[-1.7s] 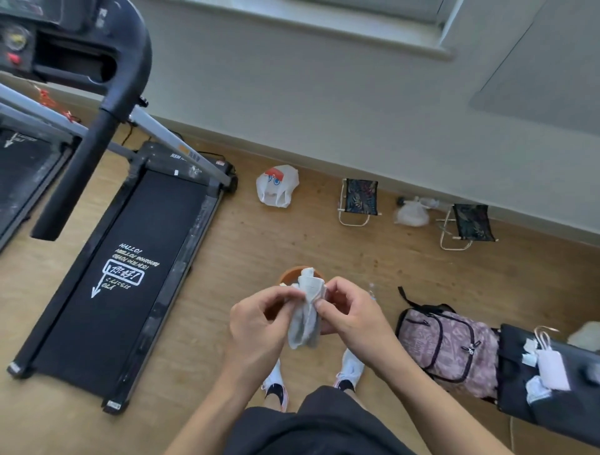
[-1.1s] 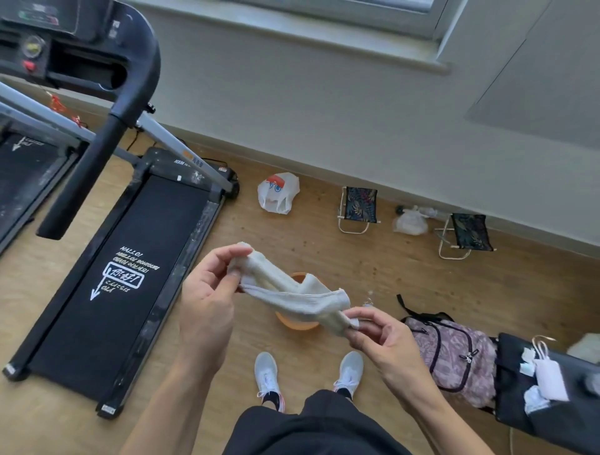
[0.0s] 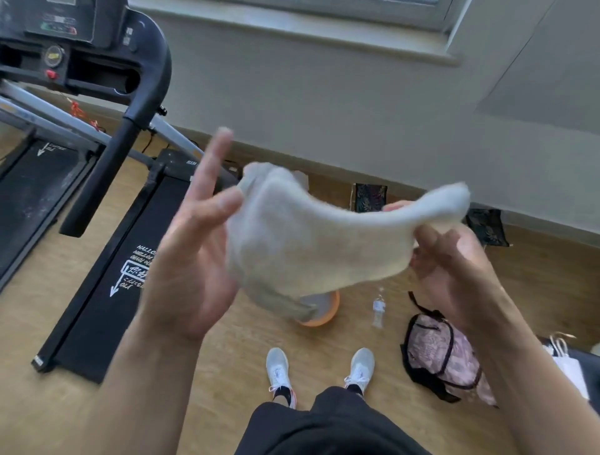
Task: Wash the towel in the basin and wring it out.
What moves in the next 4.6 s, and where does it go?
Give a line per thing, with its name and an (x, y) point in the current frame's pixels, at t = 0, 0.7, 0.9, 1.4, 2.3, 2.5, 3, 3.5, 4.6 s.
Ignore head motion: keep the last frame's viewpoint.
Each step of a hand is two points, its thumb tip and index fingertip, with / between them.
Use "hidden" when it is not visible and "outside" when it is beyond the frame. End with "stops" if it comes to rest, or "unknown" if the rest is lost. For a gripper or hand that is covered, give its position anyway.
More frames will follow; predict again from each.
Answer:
small white towel: (323, 244) (342, 285) (349, 318) (319, 303) (309, 296) (310, 299) (310, 293) (308, 294) (313, 292)
left hand: (254, 208)/(252, 150) (291, 301)/(300, 261) (287, 311)/(311, 295) (284, 297)/(283, 305) (304, 300)/(301, 298) (308, 305)/(308, 304) (306, 291)/(310, 295) (303, 298)/(296, 296) (307, 291)/(311, 297)
right hand: (421, 233)/(382, 223) (390, 296)/(385, 286) (392, 298)/(408, 281) (356, 290)/(357, 296) (315, 298)/(315, 287) (312, 302)/(308, 296) (306, 292)/(307, 293) (313, 290)/(317, 287) (307, 292)/(311, 292)

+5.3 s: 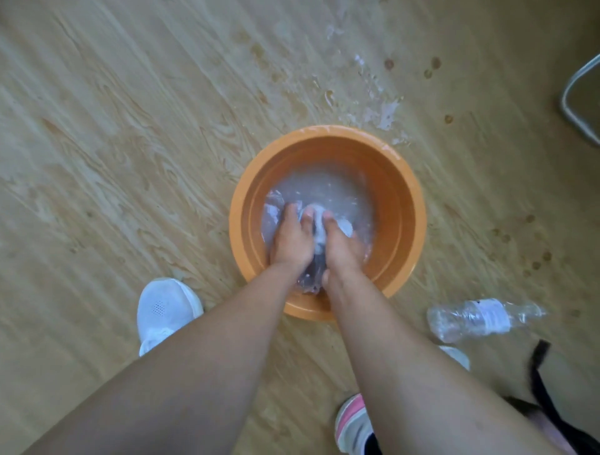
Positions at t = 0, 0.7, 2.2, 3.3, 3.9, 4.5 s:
small white towel: (319, 230) (317, 218) (315, 232) (310, 213) (352, 210) (353, 231)
left hand: (309, 210)/(306, 215) (291, 210)/(285, 202) (296, 217)/(303, 236) (290, 211)/(286, 214) (336, 184)/(351, 212) (334, 192)/(309, 205)
right hand: (321, 211)/(329, 222) (330, 194)/(341, 202) (318, 198)/(329, 209) (331, 192)/(330, 213) (343, 190)/(330, 220) (389, 171)/(378, 229)

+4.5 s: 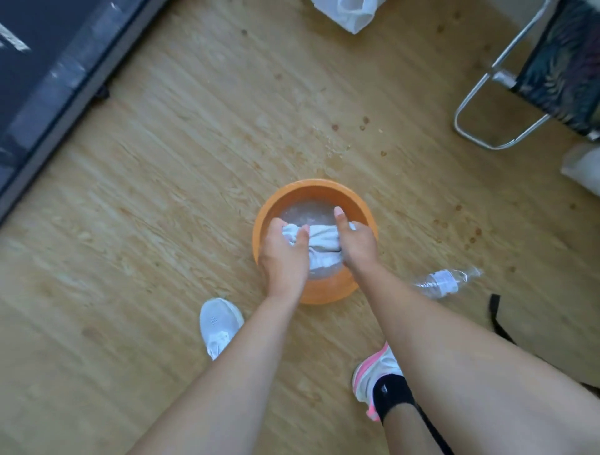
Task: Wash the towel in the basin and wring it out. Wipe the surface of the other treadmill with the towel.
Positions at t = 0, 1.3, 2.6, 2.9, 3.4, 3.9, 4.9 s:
small white towel: (321, 242) (322, 208) hidden (298, 249) hidden hidden hidden
left hand: (305, 225)/(294, 234) (274, 266)/(264, 235) (324, 222)/(324, 245) (313, 247)/(320, 266) unknown
right hand: (335, 206)/(337, 238) (300, 214)/(305, 221) (363, 235)/(348, 242) (351, 248)/(343, 253) unknown

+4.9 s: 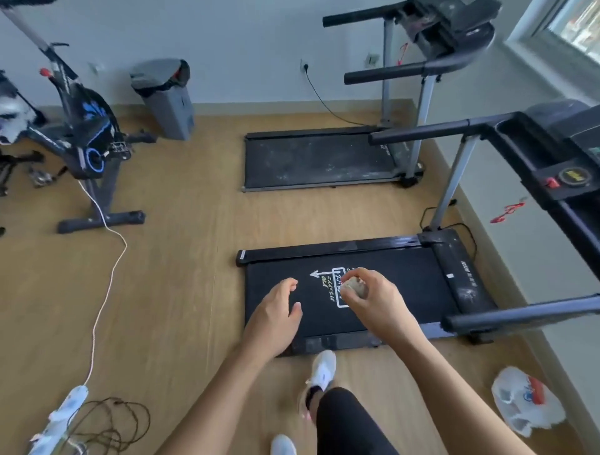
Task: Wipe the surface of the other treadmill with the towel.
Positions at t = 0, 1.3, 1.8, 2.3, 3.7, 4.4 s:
small white towel: (354, 288) (320, 21) outside outside outside outside
left hand: (297, 301)/(295, 281) (281, 29)/(286, 26) outside outside outside outside
right hand: (346, 289)/(341, 284) (313, 22)/(315, 20) outside outside outside outside

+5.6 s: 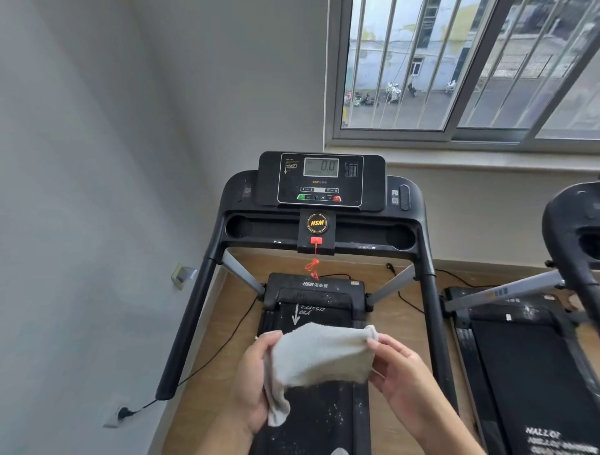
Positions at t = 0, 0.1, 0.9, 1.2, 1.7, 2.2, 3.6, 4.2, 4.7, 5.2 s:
small white towel: (319, 356) (323, 348) (319, 332) (325, 323) (330, 309) (337, 296) (346, 311) (325, 318) (294, 340) (288, 345)
left hand: (286, 329)/(304, 340) (283, 320)/(307, 325) (263, 316)/(267, 320) (263, 309)/(261, 312) (266, 299)/(265, 286) (279, 306)/(269, 267) (322, 294)/(329, 276) (312, 298)/(320, 285) (277, 336)/(281, 340) (285, 339)/(287, 341)
right hand: (366, 348)/(354, 345) (388, 338)/(358, 337) (374, 313)/(366, 322) (385, 312)/(383, 314) (417, 302)/(398, 283) (403, 292)/(413, 255) (365, 280)/(368, 269) (357, 296)/(349, 291) (303, 320)/(307, 331) (294, 337)/(294, 342)

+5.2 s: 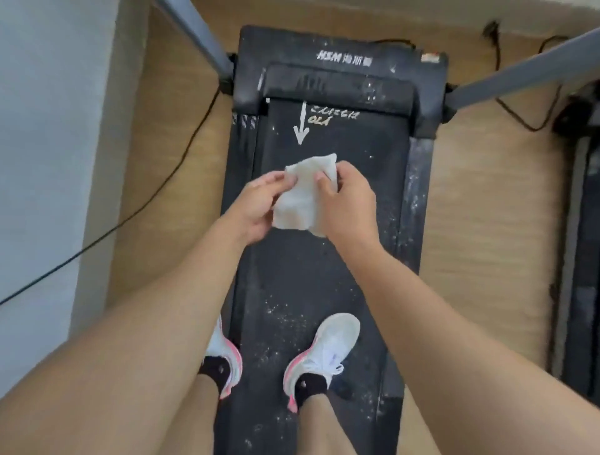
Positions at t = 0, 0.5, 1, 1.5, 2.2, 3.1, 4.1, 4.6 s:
small white towel: (305, 194) (288, 131) (280, 153) (286, 110) (295, 110) (319, 190) (370, 126) (372, 185)
left hand: (294, 179)/(296, 182) (247, 187)/(238, 170) (247, 189)/(240, 169) (247, 191)/(240, 170) (247, 190)/(241, 170) (272, 207)/(240, 165) (274, 212)/(243, 165) (274, 213)/(242, 166)
right hand: (324, 176)/(324, 189) (292, 133)/(297, 137) (265, 167)/(268, 146) (266, 129)/(270, 97) (276, 132)/(280, 100) (296, 221)/(304, 186) (340, 136)/(362, 110) (343, 200)/(360, 173)

